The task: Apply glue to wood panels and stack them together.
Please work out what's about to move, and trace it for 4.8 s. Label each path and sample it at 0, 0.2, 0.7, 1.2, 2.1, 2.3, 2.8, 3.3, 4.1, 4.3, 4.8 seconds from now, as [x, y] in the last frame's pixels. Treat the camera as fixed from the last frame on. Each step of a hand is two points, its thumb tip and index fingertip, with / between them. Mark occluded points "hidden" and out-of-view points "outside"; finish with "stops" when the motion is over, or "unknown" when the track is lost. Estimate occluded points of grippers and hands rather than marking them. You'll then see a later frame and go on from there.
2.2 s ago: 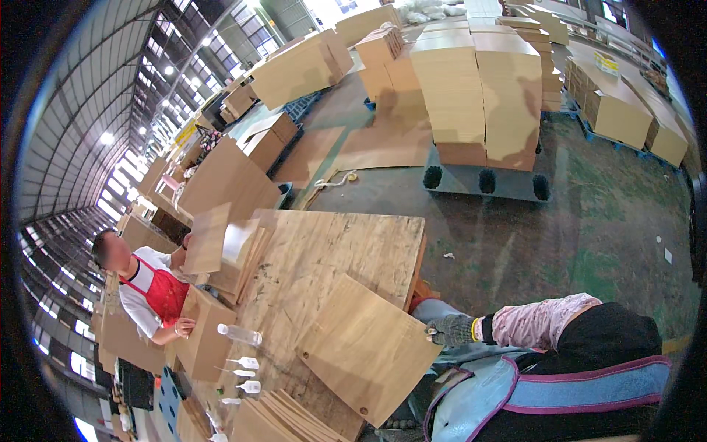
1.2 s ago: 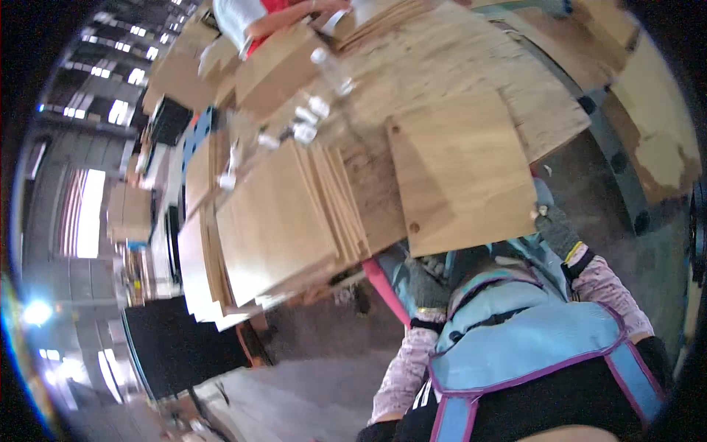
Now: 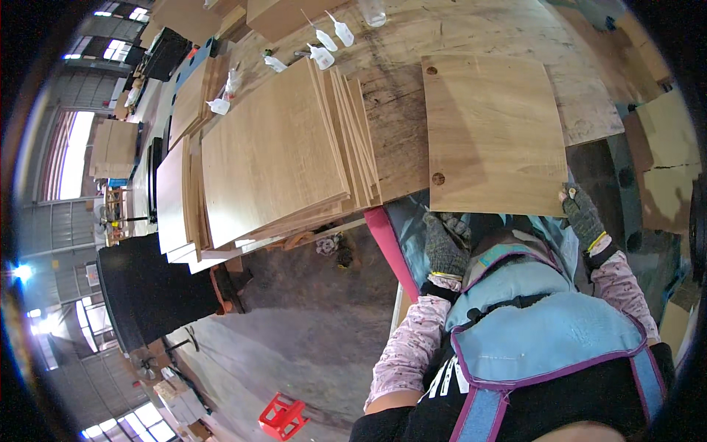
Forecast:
metal utility knife: [570, 183] [568, 179] hidden hidden hidden hidden hidden hidden hidden hidden [552, 191]
left hand: [427, 212]/[441, 209] [426, 214]/[440, 207] [428, 216]/[444, 203] [432, 216]/[447, 203] [430, 215]/[448, 203] [429, 215]/[449, 207] [474, 224]/[472, 212] [423, 252]/[413, 244] [432, 237]/[433, 232] [418, 231]/[405, 221] [452, 240]/[453, 206]
right hand: [563, 194]/[562, 188] [567, 196]/[566, 184] [471, 186]/[459, 167] [470, 191]/[456, 170] unknown

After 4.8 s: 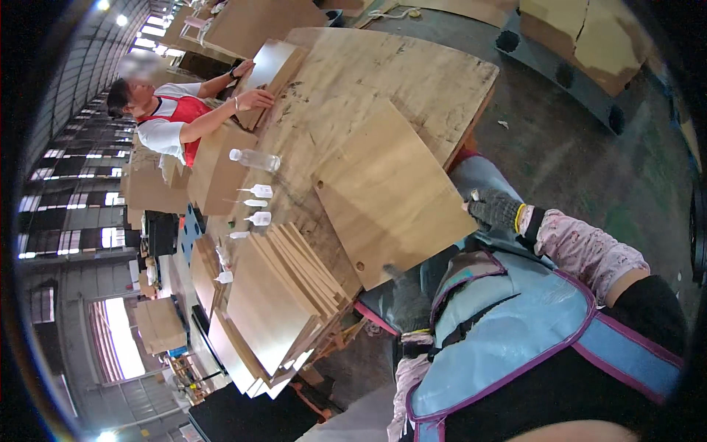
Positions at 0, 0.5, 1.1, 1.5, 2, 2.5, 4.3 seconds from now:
wood panel with two round holes: [390, 196] [381, 202] [394, 193] [408, 204] [393, 200] [371, 156] [425, 220]
metal utility knife: [473, 197] [468, 203] [483, 232] [485, 237] [481, 216] [483, 121] [523, 163]
left hand: [427, 286]/[407, 265] [430, 271]/[420, 255] [463, 222]/[457, 218] [386, 112]/[376, 122] [416, 257]/[412, 246] [420, 227]/[397, 197] [402, 316]/[400, 309]
right hand: [465, 206]/[471, 212] [464, 200]/[463, 216] [480, 245]/[481, 245] [483, 248]/[474, 241] [479, 225]/[483, 224] [486, 144]/[470, 132] [532, 182]/[519, 171]

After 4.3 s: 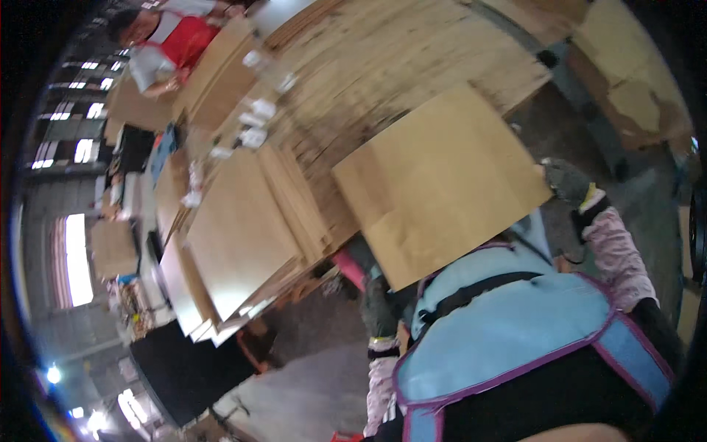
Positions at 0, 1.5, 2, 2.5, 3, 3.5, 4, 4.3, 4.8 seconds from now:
wood panel with two round holes: [440, 186] [238, 243] [234, 242] [234, 242] [234, 242] [234, 242] [234, 242] [234, 242] [253, 247]
stack of wood panels: [254, 230] [254, 230] [254, 230] [254, 230] [254, 230] [254, 230] [254, 230] [254, 230] [257, 244]
metal utility knife: [546, 165] [303, 219] [362, 215] hidden hidden hidden [360, 72] [340, 51] [340, 51]
left hand: [385, 283]/[383, 275] [237, 311]/[230, 312] [313, 325]/[308, 321] [364, 276]/[360, 265] [402, 253]/[398, 242] [409, 194]/[403, 182] [282, 153]/[265, 143] [213, 224]/[199, 222] [209, 283]/[216, 286]
right hand: [548, 185]/[539, 170] [300, 235]/[307, 223] [364, 223]/[364, 211] [394, 235]/[381, 228] [425, 227]/[410, 223] [432, 176]/[417, 167] [388, 76]/[383, 66] [349, 80]/[347, 56] [290, 220]/[305, 190]

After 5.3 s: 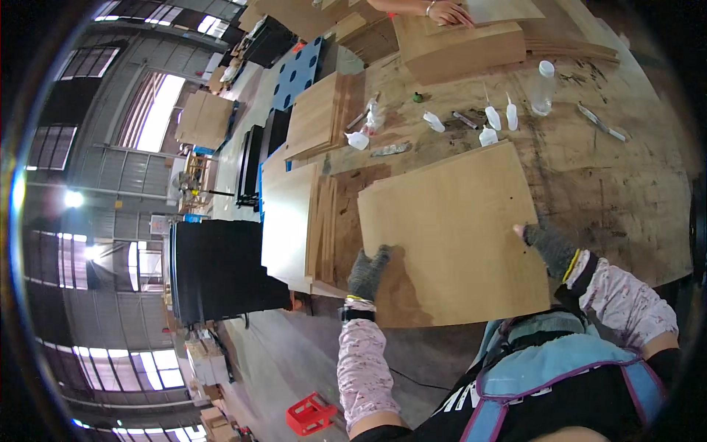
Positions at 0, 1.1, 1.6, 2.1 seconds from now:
wood panel with two round holes: [453, 241] [515, 229] hidden hidden
stack of wood panels: [453, 243] [512, 233] [629, 193] [629, 220]
left hand: [384, 251]/[377, 249] [416, 225]/[421, 215] [546, 235]/[523, 199] [524, 253]/[534, 234]
right hand: [516, 231]/[512, 234] [588, 222]/[585, 190] [677, 251]/[693, 190] [666, 260]/[677, 231]

